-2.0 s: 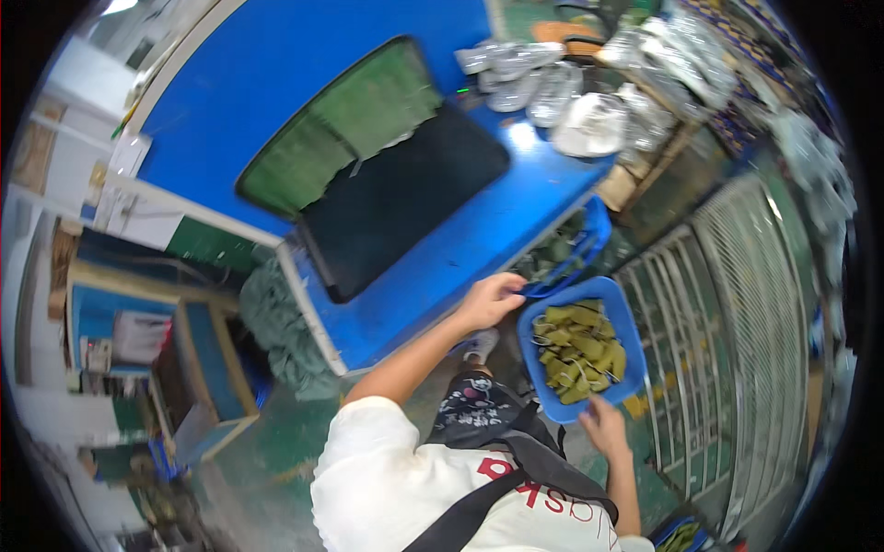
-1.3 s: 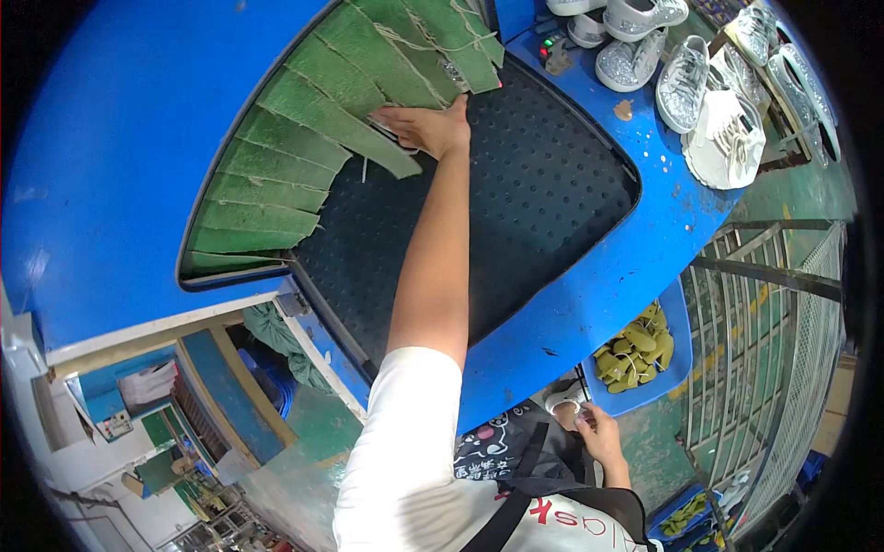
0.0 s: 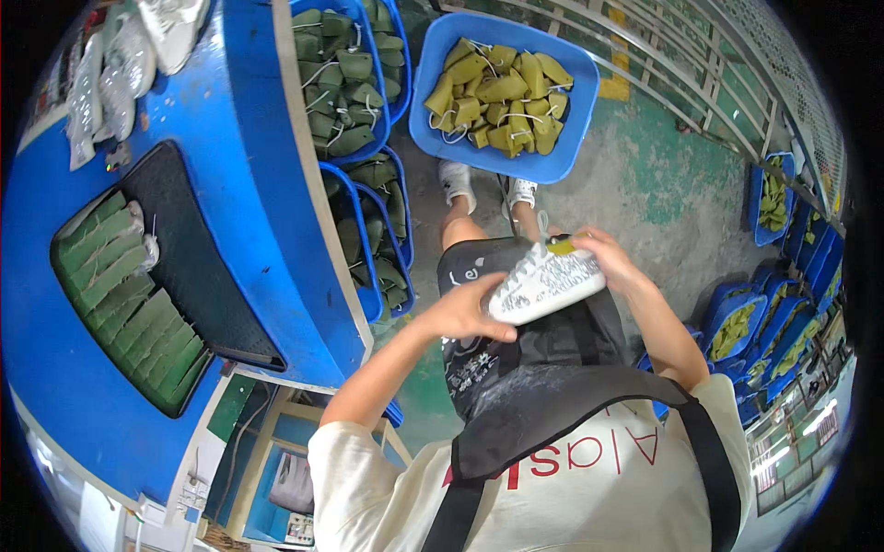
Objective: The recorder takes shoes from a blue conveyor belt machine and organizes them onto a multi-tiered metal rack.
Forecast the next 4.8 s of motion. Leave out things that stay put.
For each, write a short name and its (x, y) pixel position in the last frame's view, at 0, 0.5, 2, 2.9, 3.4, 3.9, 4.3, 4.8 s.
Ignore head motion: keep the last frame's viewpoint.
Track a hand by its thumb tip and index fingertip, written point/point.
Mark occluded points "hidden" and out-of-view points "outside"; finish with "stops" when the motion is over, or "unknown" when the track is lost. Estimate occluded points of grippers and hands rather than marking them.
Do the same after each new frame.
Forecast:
silver glitter sneaker: (547, 282) (494, 291) (217, 195) stops
silver glitter sneaker: hidden hidden (167, 241) (381, 359) (493, 267) (506, 264) (515, 329) (363, 340)
left hand: (511, 338)/(503, 271) (479, 305)/(460, 283) (172, 227)/(142, 270) (330, 436)/(366, 339) (473, 286)/(452, 256) (496, 282)/(458, 273) (500, 352)/(464, 335) unknown
right hand: (572, 237)/(566, 238) (505, 267)/(499, 281) (295, 195)/(292, 180) (435, 300)/(426, 266) (505, 245)/(499, 253) (518, 239)/(509, 251) (525, 285)/(519, 303) (562, 356)/(590, 319)

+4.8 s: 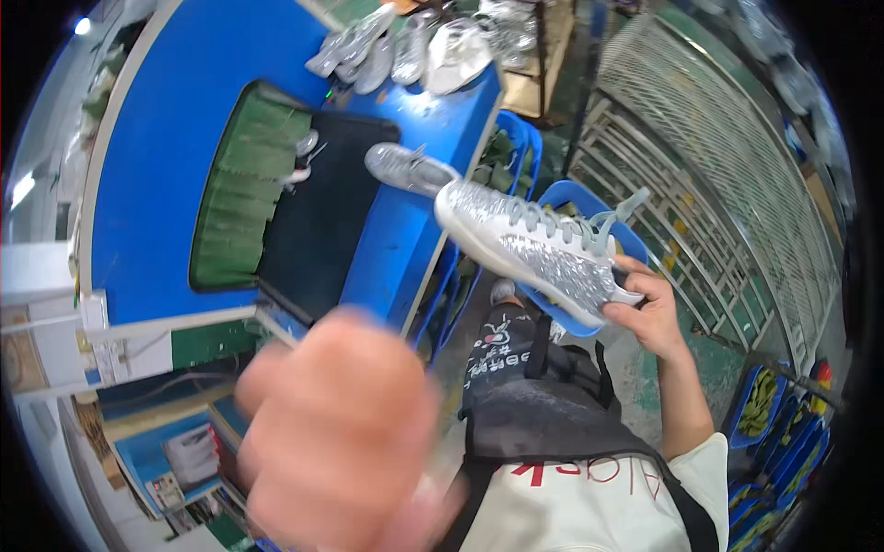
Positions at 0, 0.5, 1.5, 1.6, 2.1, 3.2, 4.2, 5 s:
silver glitter sneaker: (536, 248) (375, 222) (392, 206) stops
silver glitter sneaker: hidden hidden (270, 258) (377, 304) (547, 342) (612, 297) (381, 253) (383, 243)
left hand: (532, 515)/(511, 506) (177, 315)/(152, 317) (277, 283)/(300, 258) (331, 330)/(364, 267) (529, 346)/(536, 318) (565, 308)/(586, 239) (316, 144)/(270, 160) (512, 345)/(536, 303)
right hand: (605, 312)/(618, 303) (431, 249)/(437, 238) (488, 251)/(488, 240) (509, 246)/(506, 222) (565, 326)/(560, 334) (662, 322)/(649, 298) (420, 289)/(418, 266) (587, 316)/(579, 320)

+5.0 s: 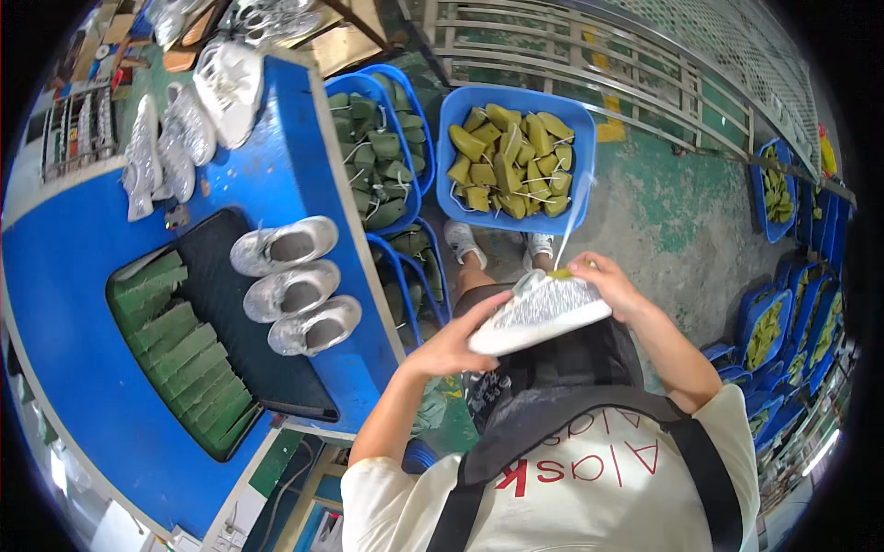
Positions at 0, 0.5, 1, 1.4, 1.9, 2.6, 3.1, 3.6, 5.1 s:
silver glitter sneaker: (540, 312) (524, 335) (540, 307) (587, 366) (434, 372) (354, 357) (337, 365) stops
silver glitter sneaker: hidden hidden hidden hidden hidden hidden (221, 352) (397, 407) (546, 337)
left hand: (498, 368)/(501, 290) (517, 343)/(494, 321) (536, 330)/(503, 327) (530, 452)/(493, 397) (343, 387)/(310, 364) (191, 359)/(197, 359) (205, 355)/(206, 353) (375, 487)/(347, 404) (501, 429)/(439, 379)
right hand: (567, 265)/(561, 267) (533, 307)/(529, 320) (549, 280)/(545, 294) (644, 329)/(604, 280) (510, 376)/(511, 358) (421, 369)/(403, 348) (408, 361)/(387, 350) (420, 331)/(396, 304) (638, 295)/(610, 256)

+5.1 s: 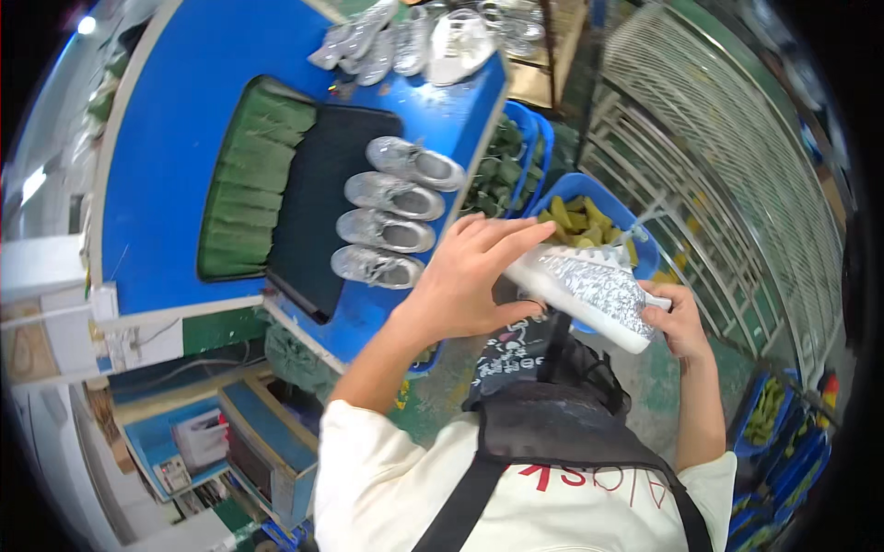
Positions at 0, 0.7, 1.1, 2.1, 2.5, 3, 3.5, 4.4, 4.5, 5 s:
silver glitter sneaker: (414, 163) (414, 163) (414, 163) (414, 163) (414, 163) (414, 163) (414, 163) (411, 148) (410, 148) (592, 195)
silver glitter sneaker: (394, 196) (394, 196) (394, 196) (394, 196) (394, 196) (394, 196) (394, 196) (401, 187) (398, 188) (546, 255)
silver glitter sneaker: (377, 268) (377, 268) (377, 268) (377, 268) (377, 268) (377, 268) (377, 268) (377, 268) (380, 262) (420, 236)
silver glitter sneaker: (583, 288) (443, 131) (470, 129) (428, 131) (428, 131) (428, 131) (428, 131) (437, 120) (443, 124) (633, 166)
silver glitter sneaker: hidden hidden (254, 239) (494, 307) (547, 343) (530, 369) (587, 302) (364, 291) (357, 292) (391, 277)
left hand: (534, 316)/(541, 233) (253, 237)/(264, 217) (233, 233)/(232, 241) (417, 348)/(461, 272) (525, 344)/(529, 316) (520, 362)/(502, 349) (514, 309)/(503, 241) (386, 301)/(374, 299) (411, 279)/(395, 279) (393, 234)/(365, 234)
right hand: (642, 314)/(633, 292) (490, 152)/(495, 146) (521, 158)/(518, 151) (538, 280)/(530, 261) (566, 328)/(559, 334) (546, 360)/(535, 367) (650, 322)/(635, 289) (443, 195)/(451, 172) (444, 200)/(445, 183) (607, 294)/(617, 274)

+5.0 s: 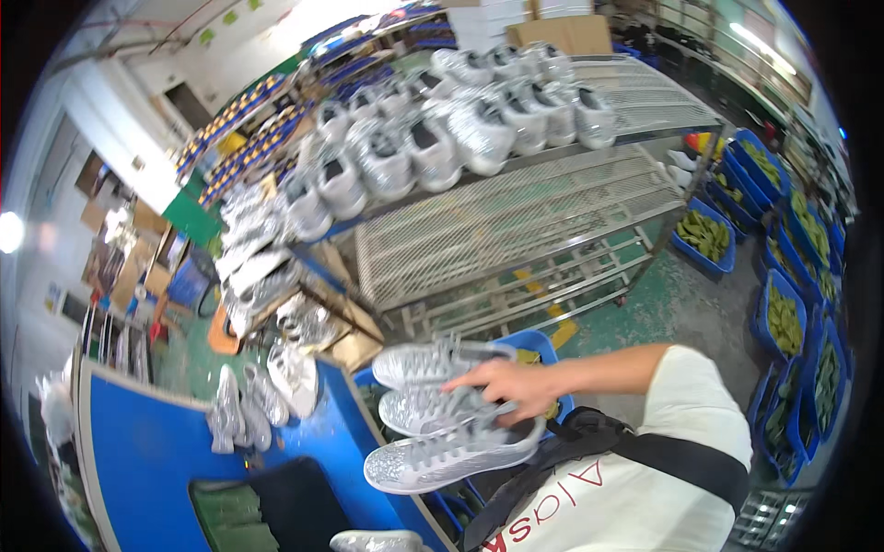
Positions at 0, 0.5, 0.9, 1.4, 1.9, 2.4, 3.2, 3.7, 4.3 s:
silver glitter sneaker: (431, 408) (612, 11) (605, 65) hidden hidden hidden hidden hidden hidden
silver glitter sneaker: (449, 457) (590, 26) (582, 57) hidden hidden hidden hidden hidden hidden
silver glitter sneaker: (377, 542) (447, 336) (574, 213) (656, 85) hidden hidden hidden hidden hidden
silver glitter sneaker: (391, 513) (389, 378) (466, 246) (625, 99) hidden hidden hidden hidden hidden
silver glitter sneaker: (435, 363) (647, 23) (625, 55) hidden hidden hidden hidden hidden hidden
silver glitter sneaker: (402, 546) (402, 456) (410, 203) (600, 99) hidden hidden hidden hidden hidden
silver glitter sneaker: hidden hidden hidden hidden hidden hidden outside outside (537, 452)
left hand: (382, 527)/(366, 543) (510, 275)/(435, 283) (577, 271)/(466, 241) (643, 75)/(610, 65) (623, 82)/(602, 71) (375, 535)/(367, 534) outside outside (534, 480)/(517, 474)
right hand: (503, 427)/(494, 414) (614, 42)/(612, 25) (586, 54)/(595, 50) (669, 123)/(681, 79) (617, 279)/(612, 259) (467, 491)/(447, 496) (414, 544)/(397, 541) (395, 544)/(377, 537) (548, 437)/(554, 440)

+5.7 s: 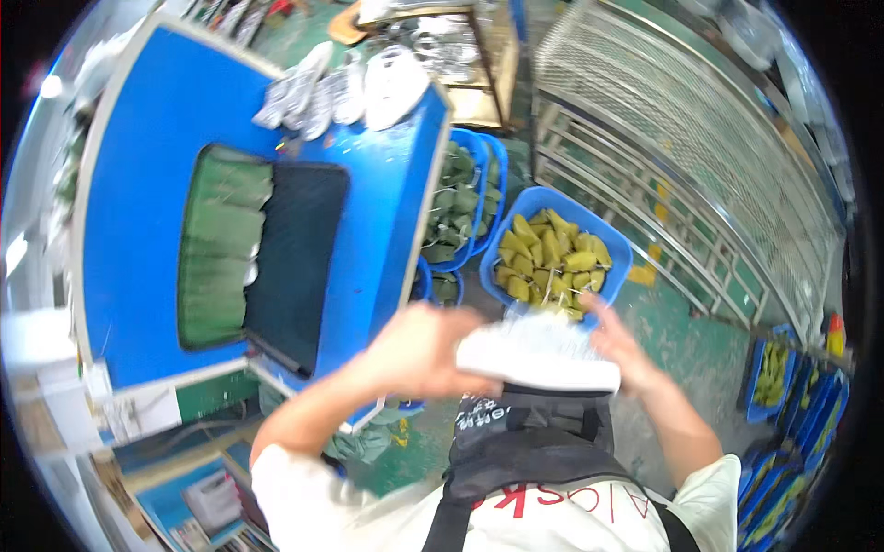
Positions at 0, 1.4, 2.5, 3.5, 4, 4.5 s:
silver glitter sneaker: (539, 355) (371, 194) stops
silver glitter sneaker: hidden (350, 339) (509, 384) (538, 397) (457, 274) (374, 239)
left hand: (485, 395)/(475, 343) (306, 409)/(320, 345) (505, 384)/(492, 376) (525, 410)/(502, 398) (375, 298)/(343, 264) (266, 257)/(245, 252)
right hand: (584, 345)/(568, 324) (390, 297)/(386, 278) (521, 369)/(516, 377) (569, 374)/(555, 390) (510, 308)/(517, 293) (414, 257)/(408, 238)

